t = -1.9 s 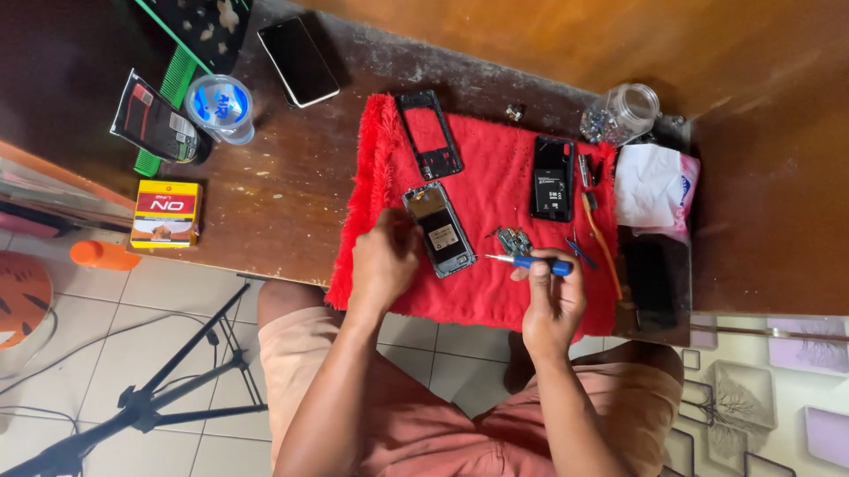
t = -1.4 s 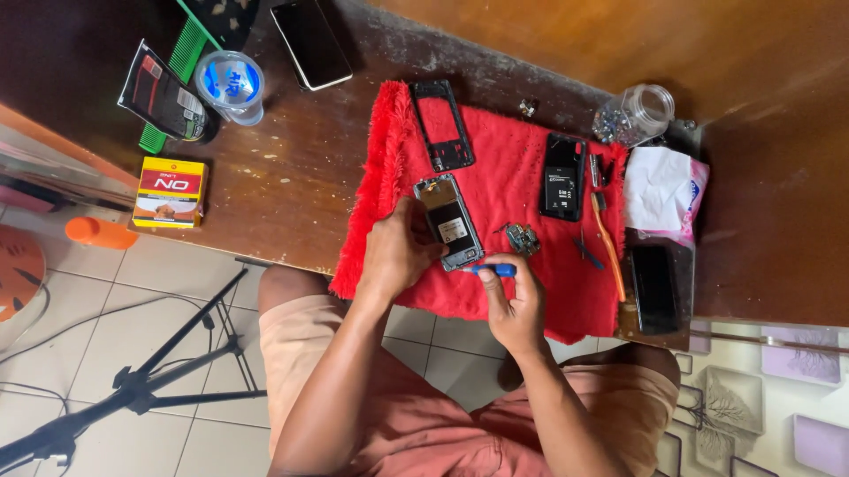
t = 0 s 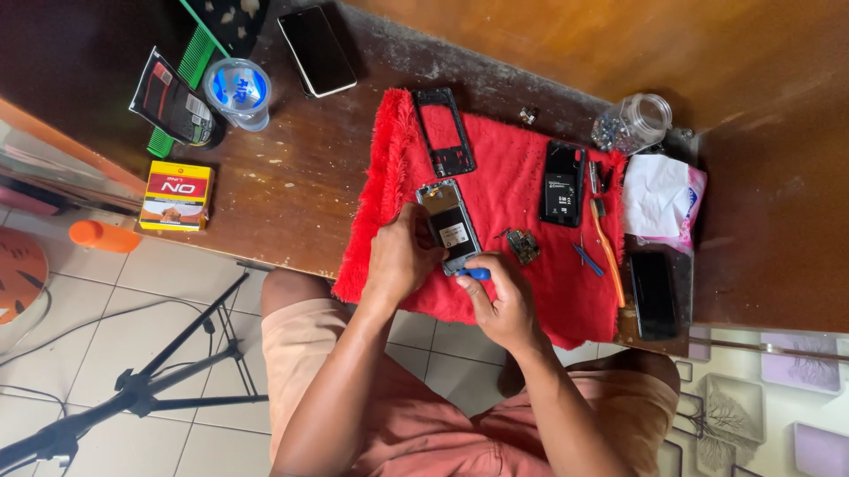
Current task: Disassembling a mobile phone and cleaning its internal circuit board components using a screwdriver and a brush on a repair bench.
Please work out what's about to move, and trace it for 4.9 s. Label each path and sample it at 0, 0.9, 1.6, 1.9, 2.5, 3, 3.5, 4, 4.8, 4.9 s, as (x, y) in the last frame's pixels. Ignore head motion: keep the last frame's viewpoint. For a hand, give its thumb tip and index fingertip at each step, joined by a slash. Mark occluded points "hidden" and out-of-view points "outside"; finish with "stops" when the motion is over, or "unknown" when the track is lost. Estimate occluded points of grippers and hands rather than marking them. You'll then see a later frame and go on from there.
opened silver phone chassis: (448, 227) (448, 226) (450, 225) (450, 225) (461, 227) (461, 227) (473, 232) (461, 220) stops
blue-handled screwdriver: (474, 273) hidden hidden hidden (460, 272) (463, 275) (465, 276) (477, 281) (490, 275) (493, 274)
left hand: (444, 256)/(428, 219) (442, 257)/(427, 220) (444, 256)/(428, 213) (446, 255)/(429, 213) (454, 238)/(431, 205) (461, 246)/(435, 202) (473, 249)/(460, 239) (461, 238)/(465, 216) (461, 232)/(461, 201) (459, 231)/(459, 203)
right hand: (457, 276)/(464, 265) (450, 274)/(464, 267) (454, 288)/(446, 276) (445, 281)/(468, 261) (465, 280)/(464, 268) (467, 286)/(470, 275) (468, 289)/(477, 282) (475, 289)/(477, 274) (478, 278)/(485, 267) (481, 276)/(494, 269)

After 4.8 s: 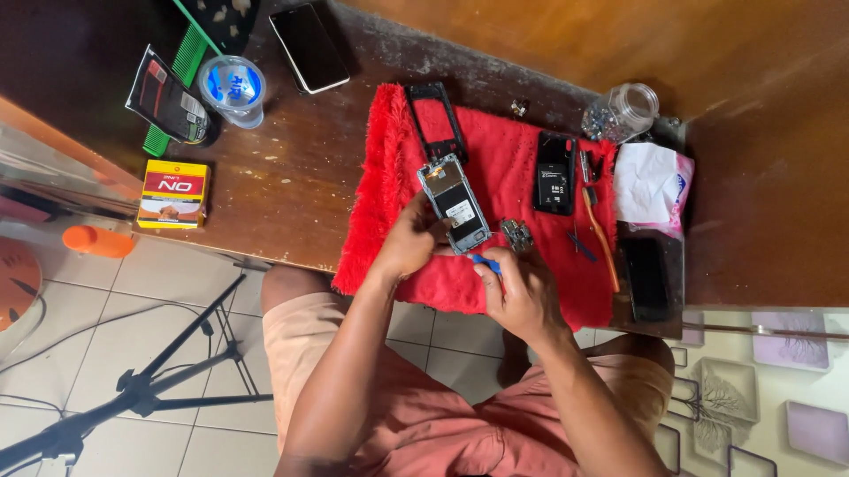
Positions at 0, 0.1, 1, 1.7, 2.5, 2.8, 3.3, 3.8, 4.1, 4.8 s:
blue-handled screwdriver: (486, 262) (488, 261) (489, 256) (485, 257) (483, 258) (506, 252) (497, 254) stops
right hand: (473, 266)/(481, 255) (477, 264)/(489, 257) (485, 259)/(491, 249) (479, 263)/(483, 252) (479, 264)/(483, 256) (502, 254)/(502, 246) (489, 256)/(491, 249) (489, 256)/(491, 248) (490, 261)/(488, 251) (491, 259)/(501, 250)

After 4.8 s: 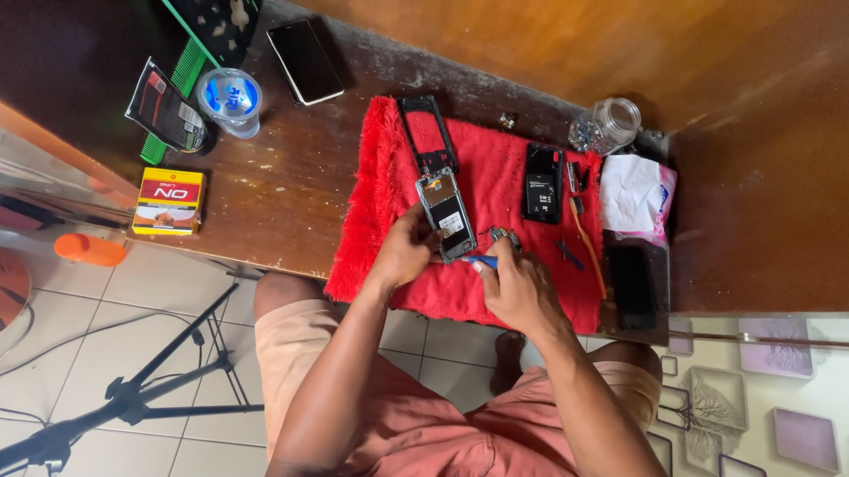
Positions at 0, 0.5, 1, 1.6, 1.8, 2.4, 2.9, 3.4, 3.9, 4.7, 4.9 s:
opened silver phone chassis: (446, 215) (446, 215) (448, 215) (444, 211) (440, 207) (451, 217) (455, 219) (460, 225) (458, 224) (448, 211) (449, 211)
blue-handled screwdriver: (482, 260) (477, 261) (476, 262) (513, 257) (547, 243) (462, 217) (464, 216) (460, 222) (448, 234) (532, 230) (508, 226)
left hand: (447, 232)/(448, 207) (447, 233)/(448, 211) (447, 234)/(449, 209) (442, 230)/(445, 204) (439, 231)/(441, 199) (447, 230)/(454, 212) (448, 225)/(454, 220) (447, 231)/(458, 228) (444, 227)/(458, 228) (445, 241)/(448, 204) (446, 240)/(451, 205)
right hand: (481, 267)/(491, 258) (477, 271)/(480, 262) (470, 266)/(478, 260) (504, 258)/(508, 243) (546, 239)/(546, 232) (440, 222)/(450, 214) (441, 220)/(452, 214) (439, 219)/(448, 211) (432, 229)/(435, 225) (525, 221)/(509, 222) (527, 218)/(500, 213)

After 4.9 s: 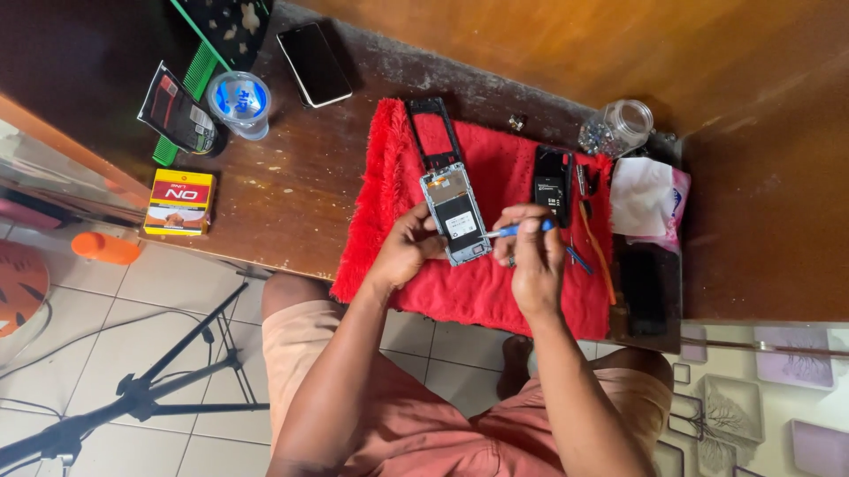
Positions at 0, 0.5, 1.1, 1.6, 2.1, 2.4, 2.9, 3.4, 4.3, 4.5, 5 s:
blue-handled screwdriver: (515, 229) (473, 233) (579, 245) (594, 259) (490, 293) (486, 284) (486, 282) (484, 280) (479, 269) (480, 261) (479, 252)
blue plastic pry tool: (580, 260) (580, 260) (576, 257) (573, 255) (467, 274) (468, 267) (467, 267) (465, 267) (461, 256) (462, 250) (459, 239)
right hand: (533, 221)/(506, 216) (479, 229)/(466, 226) (597, 231)/(568, 239) (579, 262)/(585, 256) (472, 279)/(468, 275) (477, 269)/(471, 267) (473, 268)/(469, 267) (472, 269)/(468, 267) (472, 256)/(467, 257) (474, 252)/(468, 251) (472, 243)/(465, 241)

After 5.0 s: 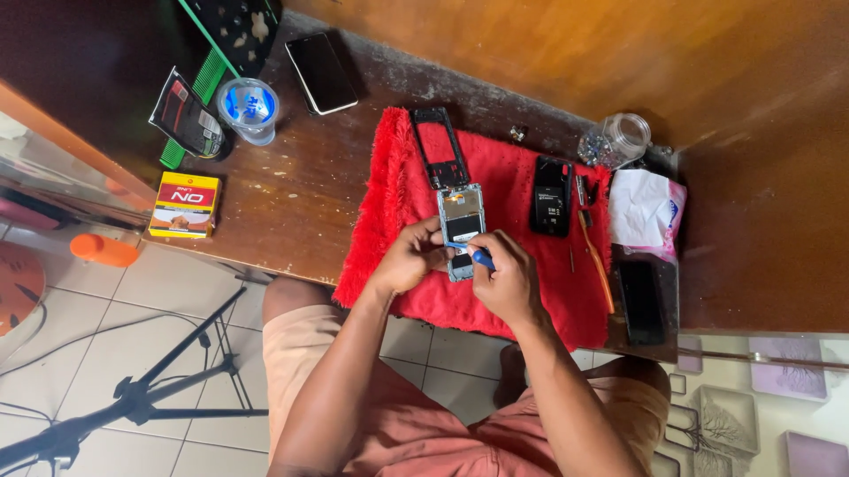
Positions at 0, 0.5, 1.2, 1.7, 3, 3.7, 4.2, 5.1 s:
opened silver phone chassis: (463, 232) (463, 234) (464, 236) (462, 234) (456, 231) (458, 230) (441, 235) (474, 238)
blue-handled screwdriver: (482, 258) (481, 252) (479, 244) (485, 245) (592, 274) (594, 265) (602, 243) (589, 263)
blue plastic pry tool: (462, 245) (463, 241) (461, 233) (463, 233) (562, 274) stops
orange toothbrush: (597, 260) (597, 260) (597, 260) (597, 260) (597, 260) (597, 260) (597, 260) (658, 236)
left hand: (456, 254)/(467, 228) (450, 252)/(456, 240) (458, 235)/(450, 245) (455, 234)/(454, 241) (454, 252)/(453, 209) (458, 243)/(460, 208) (437, 248)/(439, 214) (468, 235)/(474, 214)
right hand: (475, 249)/(468, 247) (476, 246)/(468, 242) (475, 235)/(468, 232) (476, 233)/(469, 232) (574, 278)/(578, 270) (575, 271)/(579, 261) (573, 250)/(581, 239) (645, 256)/(651, 251)

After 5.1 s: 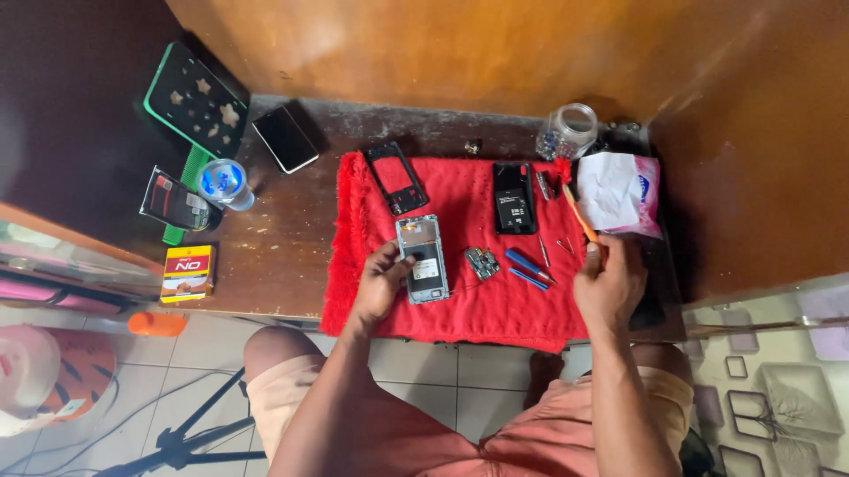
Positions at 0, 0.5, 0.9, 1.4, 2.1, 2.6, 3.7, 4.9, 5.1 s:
orange toothbrush: (586, 228) (464, 256) (489, 237) (477, 270) (483, 258) (459, 261) (505, 235) (491, 235) (474, 248)
left hand: (416, 258)/(418, 237) (416, 250)/(425, 243) (417, 252)/(426, 248) (420, 249)/(423, 260) (421, 250)/(422, 264) (424, 251)/(423, 267) (422, 252)/(426, 261) (424, 254)/(433, 253) (422, 253)/(433, 249)
right hand: (594, 248)/(597, 242) (479, 266)/(479, 259) (499, 250)/(502, 246) (489, 275)/(486, 272) (496, 268)/(495, 262) (474, 263)/(475, 260) (516, 242)/(519, 241) (501, 245)/(505, 243) (485, 255)/(488, 253)

